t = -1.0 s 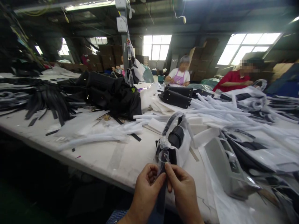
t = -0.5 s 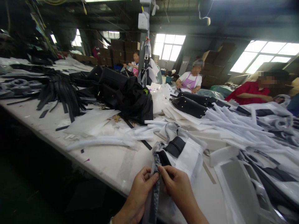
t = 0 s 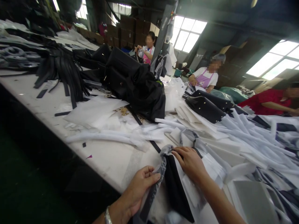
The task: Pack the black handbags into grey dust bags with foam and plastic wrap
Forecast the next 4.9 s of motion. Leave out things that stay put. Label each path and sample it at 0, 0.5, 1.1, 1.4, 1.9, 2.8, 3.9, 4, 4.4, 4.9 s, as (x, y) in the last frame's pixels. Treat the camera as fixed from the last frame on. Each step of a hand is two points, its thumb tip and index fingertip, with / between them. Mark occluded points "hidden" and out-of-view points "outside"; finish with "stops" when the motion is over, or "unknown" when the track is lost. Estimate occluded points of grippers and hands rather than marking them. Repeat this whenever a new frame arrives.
black handbag with wrapped handles: (192, 179) (191, 182) (191, 178) (192, 171) (192, 165) (195, 167) (188, 179) stops
clear plastic strap sleeve: (158, 177) (161, 173) (156, 177) (156, 176) (155, 170) (151, 176) (157, 169) stops
left hand: (163, 175)/(160, 173) (167, 163)/(165, 163) (164, 163)/(162, 162) (162, 159)/(162, 162) (159, 159)/(163, 159) (162, 161)/(162, 167) (164, 169)/(157, 165) stops
right hand: (173, 152)/(171, 150) (182, 160)/(178, 154) (163, 167)/(159, 165) (163, 166)/(159, 164) (161, 160)/(157, 158) (167, 163)/(161, 161) outside outside outside outside

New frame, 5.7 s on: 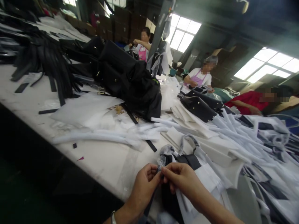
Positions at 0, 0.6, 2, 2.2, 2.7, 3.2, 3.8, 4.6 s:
black handbag with wrapped handles: (192, 179) (180, 174) (186, 179) (186, 180) (184, 180) (182, 186) (183, 189) (187, 194)
clear plastic strap sleeve: (158, 177) (157, 177) (146, 203) (146, 205) (154, 204) (157, 194) (157, 194) (150, 198)
small piece of clear tape: (161, 169) (158, 174) hidden hidden hidden hidden hidden hidden
left hand: (165, 170)/(163, 172) (160, 176)/(161, 176) (159, 183)/(160, 180) (158, 185)/(160, 181) (161, 195)/(157, 176) (159, 200)/(152, 169) (159, 199)/(150, 168) (156, 189)/(148, 170)
right hand: (160, 166)/(163, 178) (156, 171)/(164, 183) (159, 184)/(158, 179) (159, 186)/(158, 177) (170, 186)/(158, 170) (150, 185)/(150, 185) (154, 188)/(150, 192) (169, 194)/(164, 200)

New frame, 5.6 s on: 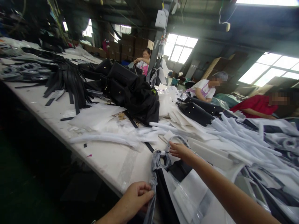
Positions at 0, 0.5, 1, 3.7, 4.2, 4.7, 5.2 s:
black handbag with wrapped handles: (182, 190) (199, 189) (206, 170) hidden hidden (221, 179) (216, 181)
clear plastic strap sleeve: hidden hidden hidden (125, 116) (130, 111) (147, 158) (155, 203)
left hand: (157, 190)/(153, 195) (152, 166)/(154, 170) (175, 150)/(170, 128) (127, 119)/(127, 116) (129, 108)/(128, 106) (146, 165)/(140, 164) (157, 213)/(152, 209)
right hand: (169, 141)/(168, 144) (203, 120)/(199, 125) (247, 117)/(243, 129) unknown

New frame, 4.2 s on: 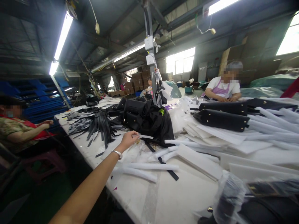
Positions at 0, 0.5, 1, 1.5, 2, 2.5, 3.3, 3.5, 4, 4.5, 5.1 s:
black handbag with wrapped handles: hidden (270, 219) (262, 222) (259, 223) outside (254, 223) outside outside outside (263, 223) (254, 220)
clear plastic strap sleeve: (142, 137) (163, 188) outside outside outside outside outside outside outside outside outside
left hand: (140, 135)/(139, 133) (163, 197)/(158, 196) outside outside outside outside outside outside outside outside outside

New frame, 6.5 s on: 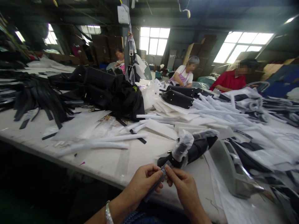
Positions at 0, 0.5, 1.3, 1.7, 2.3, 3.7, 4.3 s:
black handbag with wrapped handles: (189, 151) (190, 152) (190, 151) (190, 153) (189, 152) (192, 155) (194, 156)
clear plastic strap sleeve: (159, 179) (164, 175) (166, 174) (166, 175) (165, 174) (166, 177) (166, 180)
small piece of clear tape: hidden (244, 167) (261, 190) (216, 186) (168, 169) (169, 173) hidden
left hand: (167, 170)/(167, 177) (169, 177)/(164, 179) (170, 177)/(165, 179) (169, 178)/(166, 179) (167, 178)/(167, 180) (168, 182)/(166, 184) (167, 182)/(166, 187)
right hand: (167, 166)/(168, 183) (248, 173)/(246, 169) (263, 195)/(260, 194) (220, 191)/(215, 193) (166, 168)/(169, 180) (168, 172)/(169, 186) (170, 180)/(168, 179)

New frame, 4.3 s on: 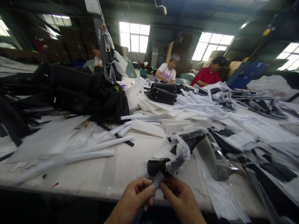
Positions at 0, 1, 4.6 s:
black handbag with wrapped handles: (180, 152) (182, 153) (165, 144)
left hand: (155, 186)/(155, 190) (159, 188)/(160, 194) (103, 107)/(101, 104)
right hand: (158, 184)/(156, 182) (156, 187)/(147, 180) unknown

